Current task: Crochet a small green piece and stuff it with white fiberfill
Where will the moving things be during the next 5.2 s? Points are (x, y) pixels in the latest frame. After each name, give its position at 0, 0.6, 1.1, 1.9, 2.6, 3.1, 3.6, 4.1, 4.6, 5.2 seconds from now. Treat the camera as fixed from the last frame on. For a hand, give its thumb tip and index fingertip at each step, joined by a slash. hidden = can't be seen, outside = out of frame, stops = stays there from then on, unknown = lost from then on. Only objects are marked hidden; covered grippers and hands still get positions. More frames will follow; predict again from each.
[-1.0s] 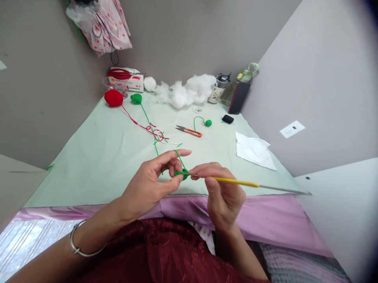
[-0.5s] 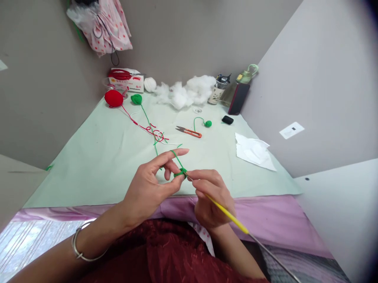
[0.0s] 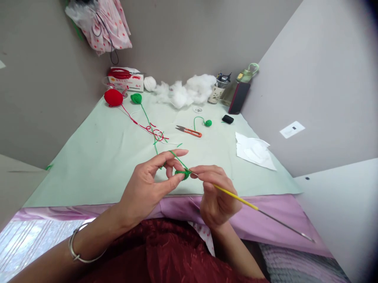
yellow-handled crochet hook: (236, 197) (239, 189) (216, 214) (215, 207) (226, 174) (240, 179) (227, 166) (232, 165) (208, 218) (227, 177)
small green crochet piece: (183, 174) (185, 174) (178, 168) (183, 174) (187, 178) (180, 166) (187, 176) (182, 176) (181, 172) (186, 175)
left hand: (183, 172)/(187, 155) (184, 172)/(188, 157) (176, 170)/(188, 166) (186, 169)/(186, 148) (188, 176)/(193, 151) (189, 166)/(193, 153) (187, 175)/(196, 158) (183, 175)/(190, 154) (186, 174)/(186, 150) (190, 173)/(190, 151)
right hand: (208, 182)/(198, 179) (210, 180)/(200, 179) (192, 185)/(182, 182) (194, 180)/(185, 176) (204, 171)/(197, 172) (208, 171)/(201, 168) (208, 164)/(201, 165) (210, 167)/(200, 170) (189, 186)/(181, 182) (198, 171)/(191, 169)

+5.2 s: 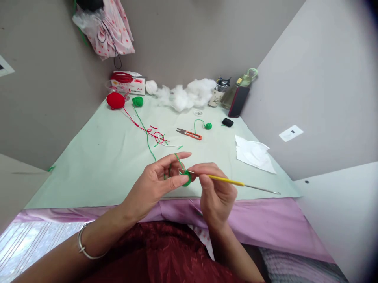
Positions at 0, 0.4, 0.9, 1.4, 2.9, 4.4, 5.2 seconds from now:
yellow-handled crochet hook: (226, 180) (234, 175) (222, 166) (234, 170) (238, 179) (225, 164) (225, 165)
small green crochet piece: (187, 178) (181, 173) (186, 181) (183, 179) (184, 177) (178, 177) (188, 179)
left hand: (190, 176)/(191, 154) (187, 170)/(193, 157) (195, 186)/(194, 154) (191, 183)/(191, 155) (187, 172)/(192, 155) (183, 173)/(195, 159) (186, 175)/(196, 161)
right hand: (199, 174)/(191, 172) (208, 170)/(201, 170) (209, 166)/(201, 172) (215, 172)/(205, 175) (214, 174)/(206, 175) (210, 164)/(203, 168) (210, 165)/(201, 169)

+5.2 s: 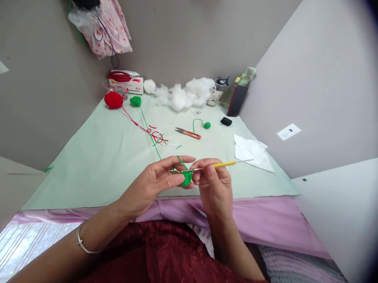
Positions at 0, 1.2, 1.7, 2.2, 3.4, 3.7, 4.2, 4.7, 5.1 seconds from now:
yellow-handled crochet hook: (224, 164) (229, 185) (201, 211) (217, 176) (226, 161) (233, 171) (204, 223) (232, 177) (235, 192)
small green crochet piece: (187, 178) (177, 173) (182, 182) (188, 179) (184, 179) (182, 179) (178, 170) (183, 180) (175, 174)
left hand: (185, 174)/(194, 160) (184, 170)/(189, 155) (188, 173)/(193, 158) (190, 180)/(193, 160) (188, 183)/(191, 157) (186, 181)/(190, 156) (182, 173)/(185, 158) (186, 175)/(189, 151) (181, 174)/(184, 149)
right hand: (209, 164)/(199, 168) (204, 176)/(195, 173) (190, 181)/(183, 176) (197, 170)/(191, 170) (213, 163)/(204, 170) (211, 171)/(201, 175) (184, 189)/(177, 182) (210, 173)/(201, 174) (209, 178)/(199, 179)

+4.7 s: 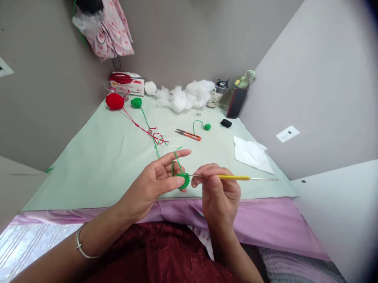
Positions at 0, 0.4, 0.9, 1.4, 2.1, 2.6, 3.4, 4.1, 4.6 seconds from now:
yellow-handled crochet hook: (233, 178) (236, 193) (204, 219) (235, 193) (230, 138) (271, 84) hidden hidden (204, 136)
small green crochet piece: (184, 181) (177, 175) (189, 179) (185, 175) (187, 175) (156, 120) (175, 120) (183, 122) (177, 127)
left hand: (188, 176)/(190, 152) (182, 175)/(185, 150) (194, 174)/(194, 154) (189, 169)/(193, 154) (196, 171)/(192, 159) (165, 114)/(165, 121) (179, 117)/(178, 121) (162, 123)/(163, 121) (173, 137)/(172, 139)
right hand: (211, 174)/(202, 175) (210, 179)/(200, 180) (193, 183)/(188, 179) (207, 177)/(199, 173) (208, 131)/(200, 130) (247, 93)/(236, 96) (176, 124)/(176, 123) (185, 126)/(184, 124) (179, 130)/(179, 128)

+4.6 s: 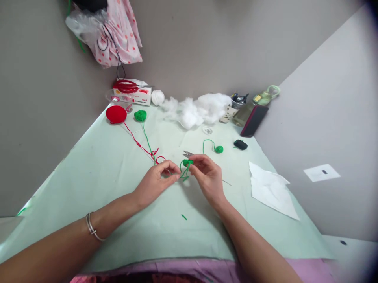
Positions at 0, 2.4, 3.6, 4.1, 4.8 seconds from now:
small green crochet piece: (187, 163) (181, 163) (188, 144) (187, 147) (182, 152)
left hand: (181, 175)/(179, 176) (168, 159)/(174, 161) (187, 139)/(186, 148) (191, 141)/(187, 147) (175, 155)/(180, 159)
right hand: (189, 165)/(189, 161) (183, 176)/(174, 178) (198, 142)/(197, 154) (187, 150)/(191, 158) (186, 155)/(188, 165)

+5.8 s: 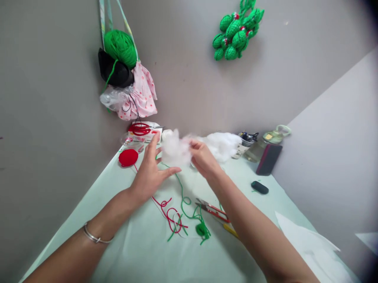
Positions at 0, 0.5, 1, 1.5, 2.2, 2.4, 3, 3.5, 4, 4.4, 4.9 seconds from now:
small green crochet piece: (201, 230) (201, 230) (202, 231) (213, 199) (196, 185) (203, 192) (209, 206) (201, 204) (208, 207) (216, 215) (218, 206)
tuft of white fiberfill: (175, 149) (161, 174) (170, 191) (189, 201) (181, 191) (186, 198) (196, 209) (193, 211) (200, 220) (188, 200) (201, 200)
left hand: (179, 166)/(167, 138) (170, 168)/(159, 173) (186, 164)/(173, 188) (209, 208)/(206, 189) (194, 188)/(196, 185) (196, 193)/(198, 192) (209, 209)/(201, 210) (195, 209)/(192, 209) (200, 213)/(204, 213) (200, 182)/(199, 180) (206, 203)/(204, 201)
right hand: (179, 146)/(177, 148) (194, 167)/(189, 161) (207, 224)/(194, 236) (210, 198)/(211, 199) (210, 189)/(210, 204) (240, 182)/(236, 198) (208, 201)/(211, 216) (207, 208)/(201, 217) (211, 211)/(212, 220) (211, 216)/(217, 230) (217, 204)/(227, 217)

